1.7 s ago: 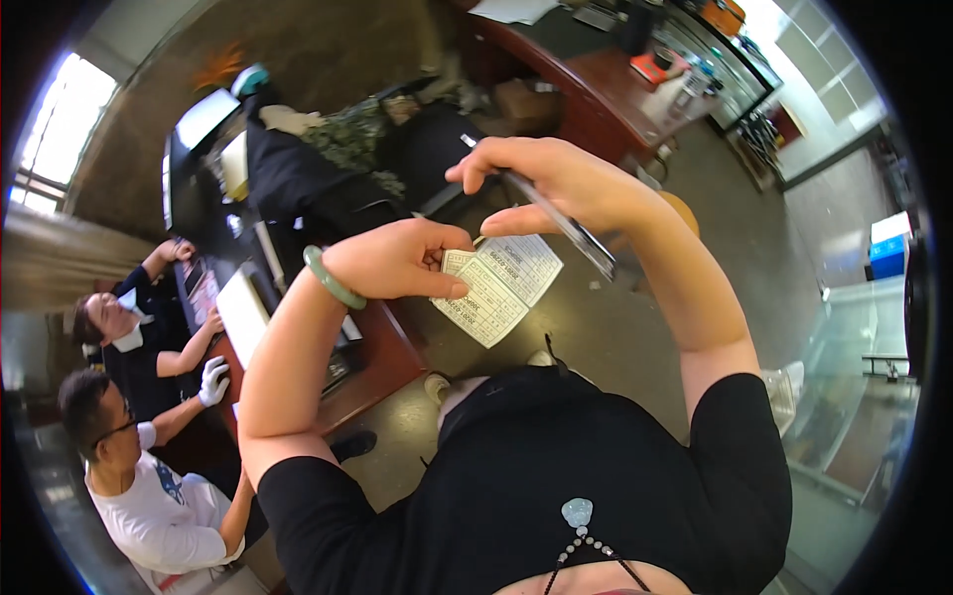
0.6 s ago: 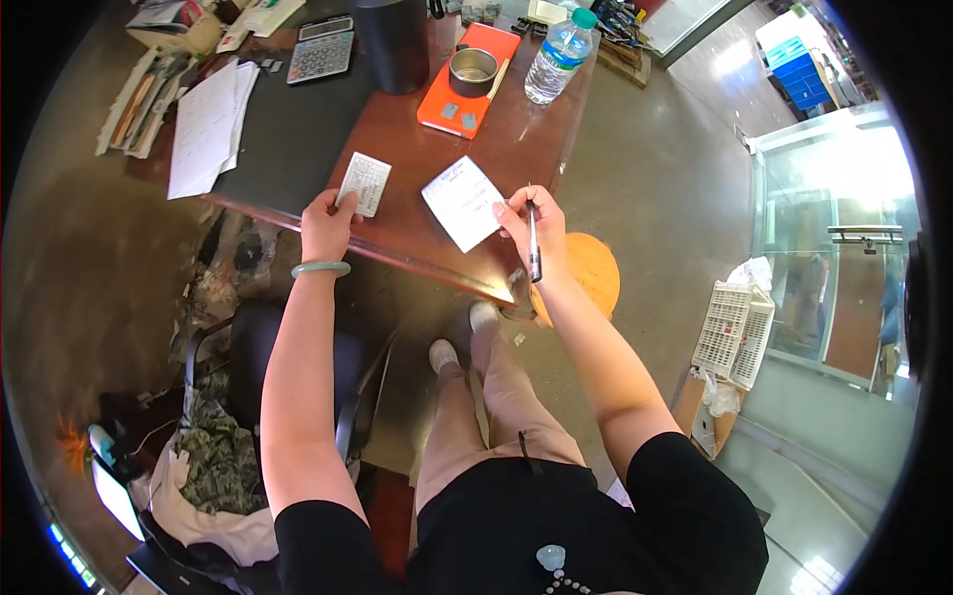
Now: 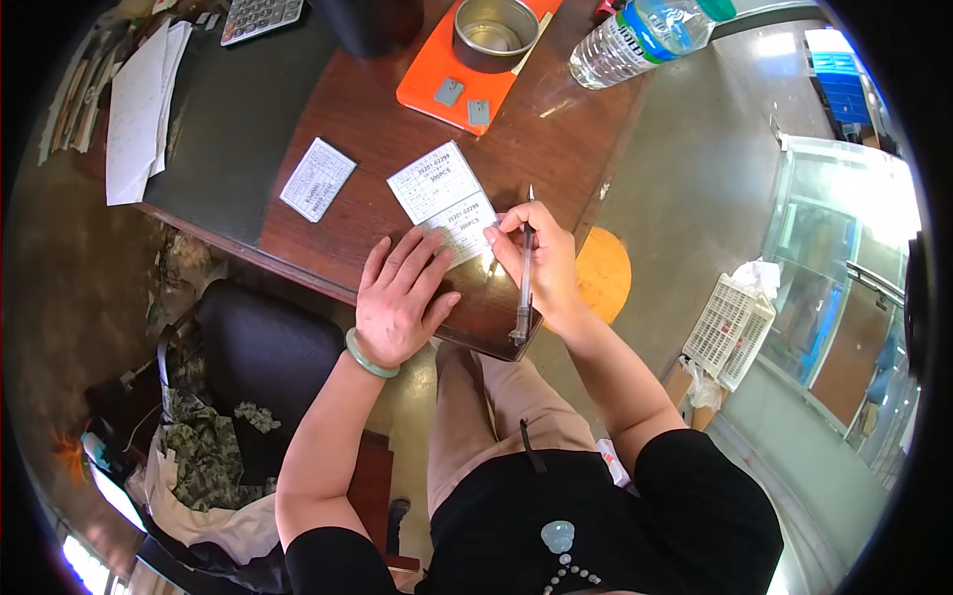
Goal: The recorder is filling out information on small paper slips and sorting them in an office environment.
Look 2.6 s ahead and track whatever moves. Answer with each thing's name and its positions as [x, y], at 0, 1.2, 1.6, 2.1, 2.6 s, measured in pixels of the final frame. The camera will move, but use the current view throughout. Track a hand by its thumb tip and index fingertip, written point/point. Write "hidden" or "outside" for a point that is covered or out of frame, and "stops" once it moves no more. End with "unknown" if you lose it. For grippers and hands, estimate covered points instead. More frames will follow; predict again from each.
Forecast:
clear ballpoint pen: [527, 268] [563, 217] [568, 199] [557, 189] [541, 194]
left hand: [448, 292]/[446, 254] [425, 260]/[428, 222] [422, 259]/[427, 219] unknown
right hand: [492, 232]/[510, 229] [523, 178]/[523, 176] [505, 165]/[518, 170] [481, 157]/[504, 176] [467, 163]/[494, 179]

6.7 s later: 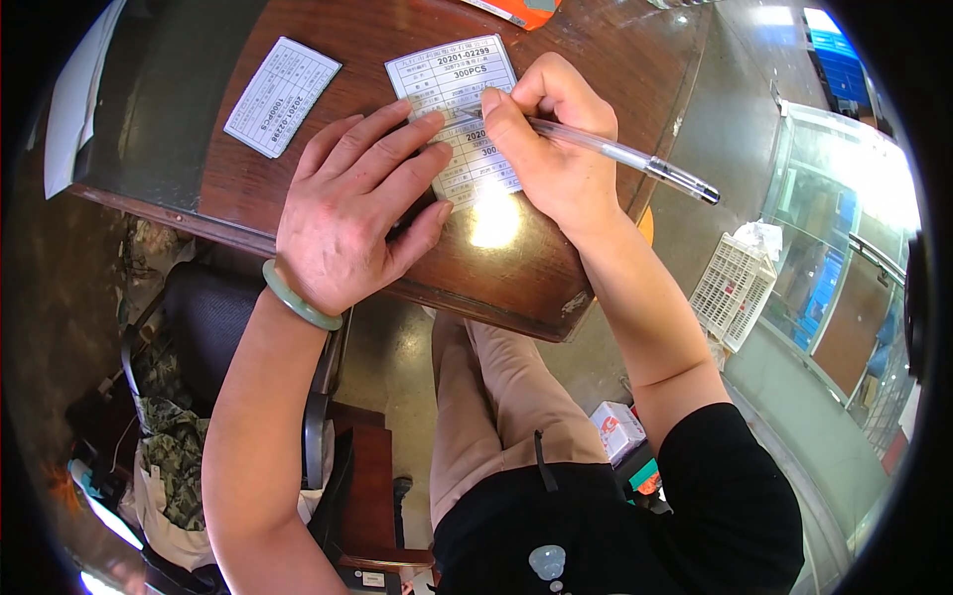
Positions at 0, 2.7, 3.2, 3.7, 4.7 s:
clear ballpoint pen: [587, 141] [601, 129] [602, 129] [605, 130] [644, 160]
right hand: [482, 101]/[525, 117] [495, 94]/[536, 111] [496, 91]/[539, 107] [494, 95]/[538, 112] [550, 109]/[586, 139]

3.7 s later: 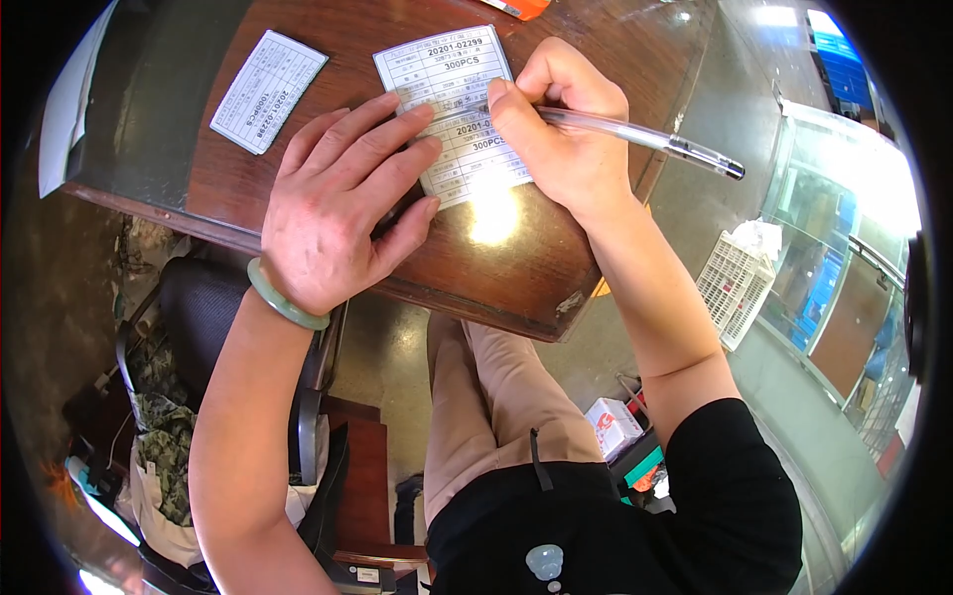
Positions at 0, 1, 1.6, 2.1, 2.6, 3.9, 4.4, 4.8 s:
clear ballpoint pen: [605, 125] [645, 157] [628, 175] [643, 172] [630, 187] hidden [595, 201] [597, 200]
right hand: [489, 88]/[534, 105] [547, 103]/[585, 134] [513, 128]/[561, 153] [533, 129]/[574, 154] [524, 136]/[569, 164] unknown

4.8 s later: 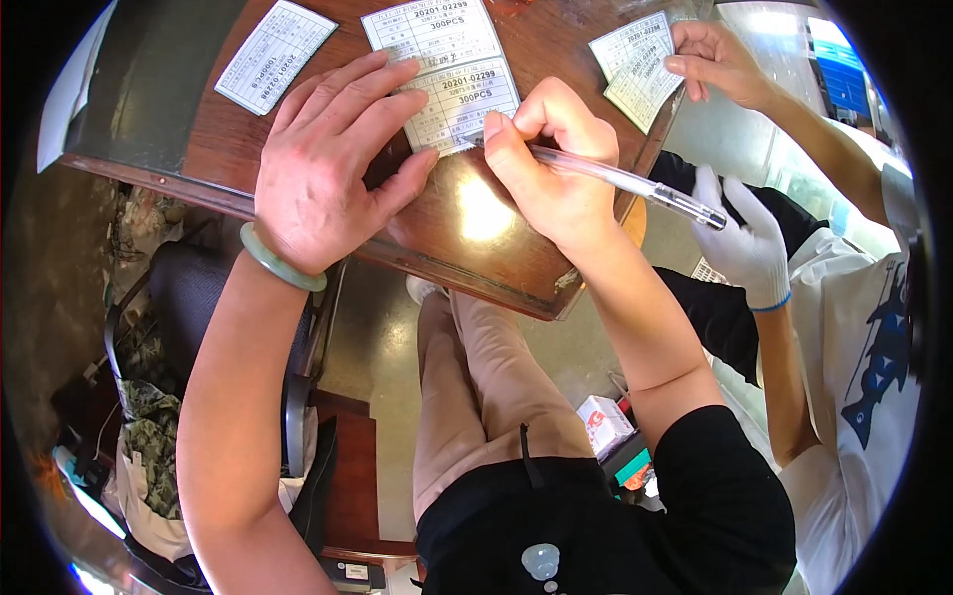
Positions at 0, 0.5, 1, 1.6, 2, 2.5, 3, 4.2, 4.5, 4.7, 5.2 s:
clear ballpoint pen: [596, 170] [610, 156] [612, 155] [613, 157] [613, 155] [623, 160] [624, 161] [557, 260] [519, 297] [497, 303] [480, 275]
small paper slip (1000PCS): [276, 58] [276, 58] [276, 58] [276, 58] [276, 58] [276, 58] [276, 58] [283, 45] [288, 126] [330, 167] [332, 170]
right hand: [487, 122]/[532, 144] [498, 117]/[540, 141] [496, 116]/[540, 138] [498, 118]/[536, 140] [500, 114]/[543, 136] [505, 109]/[552, 134] [507, 111]/[554, 135] [445, 206]/[499, 216] [404, 256]/[457, 263] [391, 270]/[433, 273] [388, 247]/[412, 235]

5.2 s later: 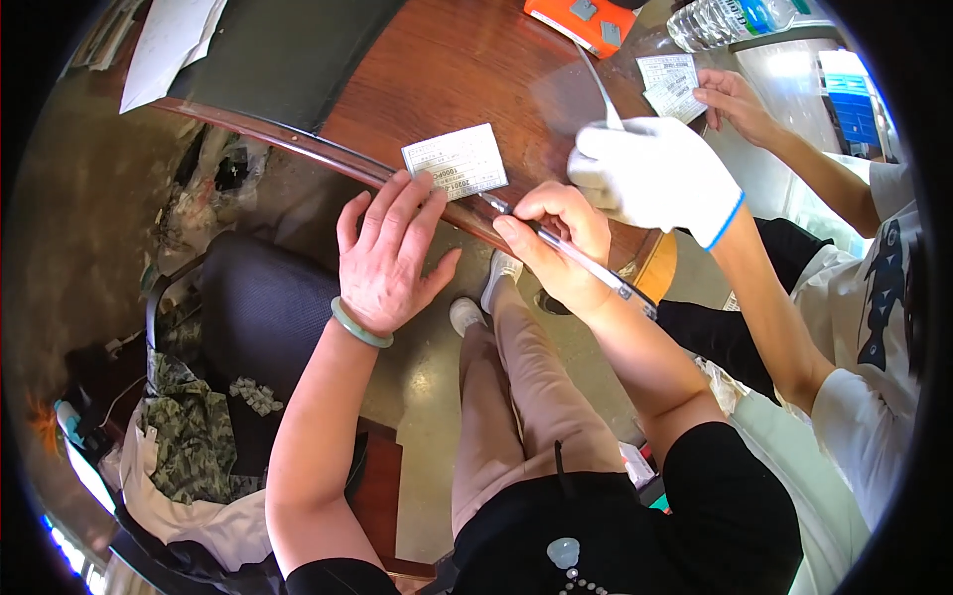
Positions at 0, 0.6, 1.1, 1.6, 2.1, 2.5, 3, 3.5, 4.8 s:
clear ballpoint pen: [572, 253] [568, 132] [609, 133] [591, 134] [601, 121] [610, 124] [607, 106] [596, 119] [611, 115]
small paper slip (1000PCS): [454, 164] [476, 146] [466, 132] [453, 127] [461, 119] stops
left hand: [444, 249]/[439, 192] [518, 248]/[529, 184] [414, 183]/[461, 142] [451, 198]/[470, 141] [455, 205]/[469, 151] [452, 217]/[467, 164] [440, 210]/[460, 152] [444, 211]/[461, 151] [452, 204]/[460, 152]
right hand: [500, 226]/[522, 218] [505, 103]/[510, 85] [557, 100]/[550, 87] [524, 108]/[535, 96] [515, 99]/[538, 103] [525, 94]/[557, 115] [520, 83]/[551, 104] [504, 99]/[538, 117] [519, 99]/[552, 115]

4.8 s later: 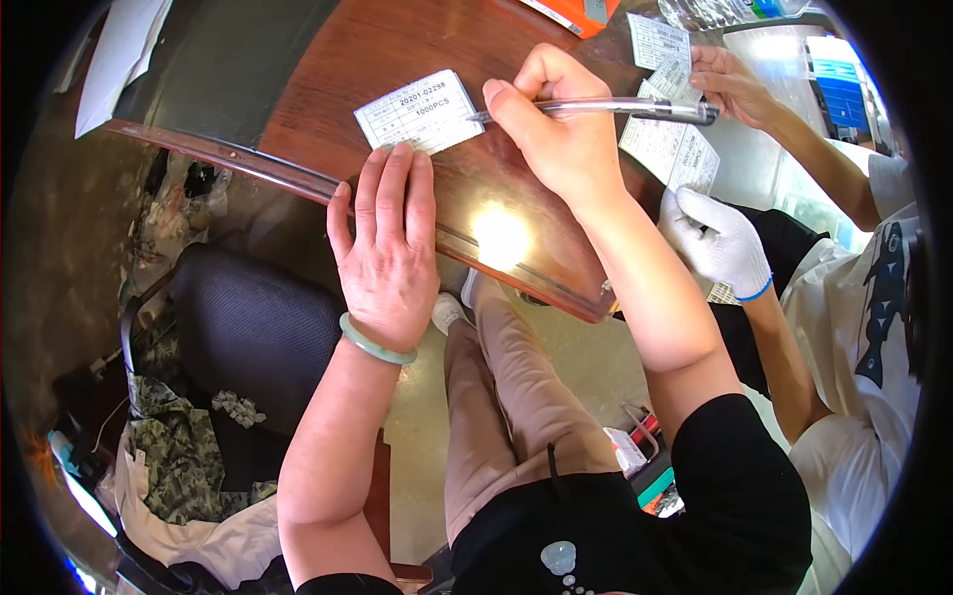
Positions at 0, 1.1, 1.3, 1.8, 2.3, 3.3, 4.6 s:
clear ballpoint pen: [596, 106] [551, 138] [548, 135] [550, 132] [552, 131] [557, 132] [549, 152]
small paper slip (1000PCS): [418, 116] [418, 116] [418, 116] [418, 116] [418, 116] [418, 116] [401, 140]
left hand: [415, 214]/[420, 155] [407, 224]/[420, 154] [406, 223]/[420, 155] [409, 219]/[421, 153] [410, 220]/[423, 154] [418, 218]/[425, 158] [405, 248]/[413, 178]
right hand: [485, 91]/[526, 108] [437, 126]/[480, 135] [436, 124]/[481, 133] [438, 121]/[478, 132] [439, 121]/[479, 133] [441, 122]/[484, 133] [431, 150]/[480, 154]

